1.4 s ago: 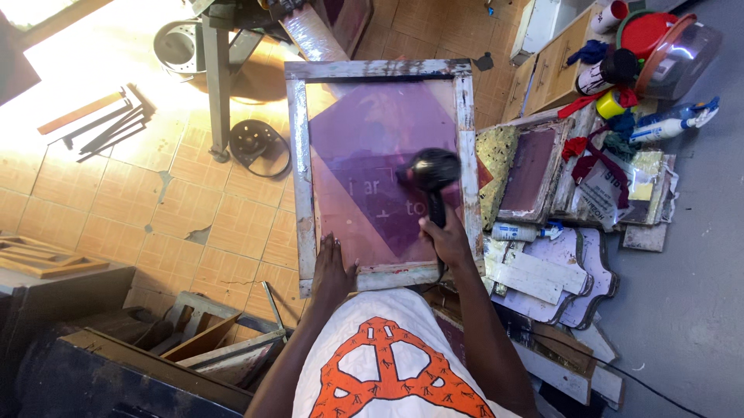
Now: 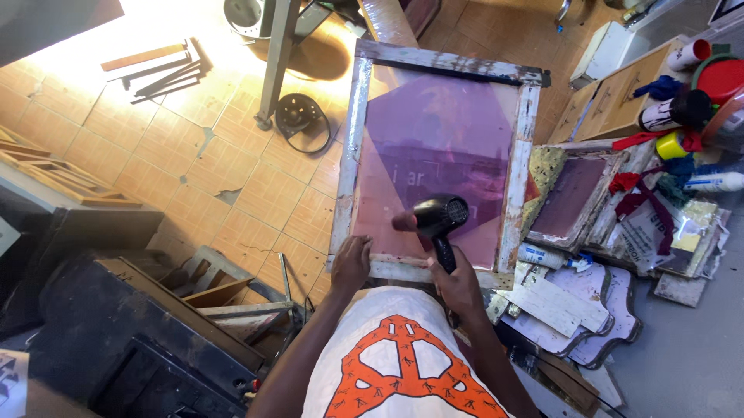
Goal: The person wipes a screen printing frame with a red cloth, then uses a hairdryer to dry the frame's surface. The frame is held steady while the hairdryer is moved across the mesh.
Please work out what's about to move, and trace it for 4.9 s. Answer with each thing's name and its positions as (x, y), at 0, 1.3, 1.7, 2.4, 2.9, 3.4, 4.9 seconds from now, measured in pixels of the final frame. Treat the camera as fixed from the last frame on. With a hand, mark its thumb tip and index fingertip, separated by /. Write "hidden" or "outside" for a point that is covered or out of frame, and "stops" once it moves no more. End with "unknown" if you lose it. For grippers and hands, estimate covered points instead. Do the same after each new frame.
black hairdryer: (437, 219) (495, 240) (525, 249) (512, 174) (415, 157) (385, 199) (427, 211)
left hand: (370, 243)/(370, 245) (372, 233)/(373, 222) (372, 239)/(374, 226) (392, 261)/(373, 234) (391, 272)/(374, 241) (387, 279)/(381, 260) (347, 247)/(348, 239)
right hand: (430, 260)/(435, 258) (482, 279)/(491, 274) (505, 282)/(523, 275) (491, 213)/(509, 204) (411, 198)/(423, 180) (390, 237)/(394, 224) (419, 256)/(423, 246)

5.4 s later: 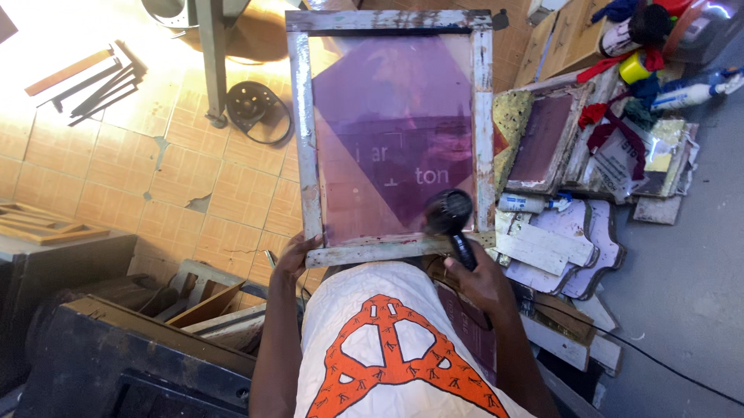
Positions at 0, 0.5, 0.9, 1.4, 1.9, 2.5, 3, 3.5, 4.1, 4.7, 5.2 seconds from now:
black hairdryer: (449, 217) (468, 195) (433, 152) (401, 130) (412, 204) (496, 188) (454, 131) (358, 123) (412, 210) (485, 208) (446, 177)
left hand: (322, 237)/(322, 230) (321, 236)/(323, 231) (320, 234)/(322, 228) (301, 229)/(299, 229) (341, 214)/(349, 214) (365, 216)/(340, 196) (367, 227)/(341, 209) (362, 237)/(345, 222) (357, 226)/(350, 242) (375, 229)/(376, 228) (368, 234)/(368, 232)
right hand: (447, 261)/(456, 246) (460, 239)/(474, 221) (425, 197)/(432, 189) (395, 178)/(405, 164) (417, 250)/(418, 234) (480, 226)/(497, 213) (441, 175)/(456, 159) (361, 173)/(368, 164) (414, 254)/(415, 240) (471, 247)/(485, 235) (438, 222)/(442, 212)

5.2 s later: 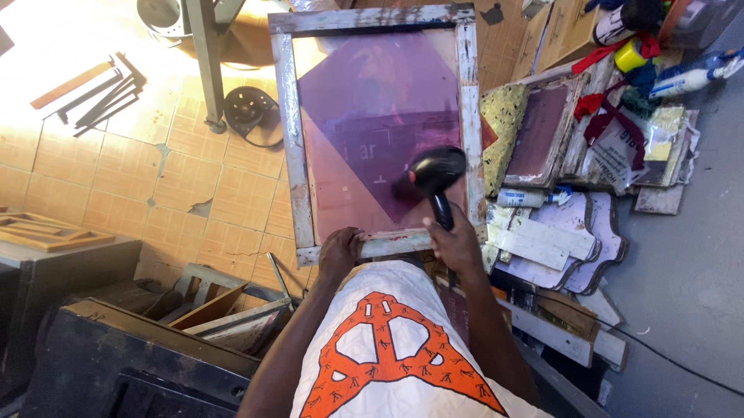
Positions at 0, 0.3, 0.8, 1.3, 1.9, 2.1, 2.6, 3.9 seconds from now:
black hairdryer: (435, 175) (411, 137) (344, 133) (386, 199) (495, 201) (500, 186) (491, 137) (399, 63)
wooden screen printing frame with purple mesh: (380, 134) (380, 141) (379, 143) (381, 139) (384, 129) (381, 129) (385, 128) (374, 106)
left hand: (362, 235)/(362, 233) (366, 236)/(366, 235) (362, 243)/(362, 238) (343, 225)/(342, 229) (366, 219)/(335, 202) (369, 221)/(333, 203) (364, 225)/(333, 212) (358, 153)/(333, 136)
right hand: (428, 221)/(432, 211) (404, 182)/(415, 179) (347, 182)/(357, 171) (395, 244)/(396, 231) (480, 240)/(493, 229) (484, 226)/(496, 213) (482, 180)/(495, 166) (396, 107)/(400, 105)

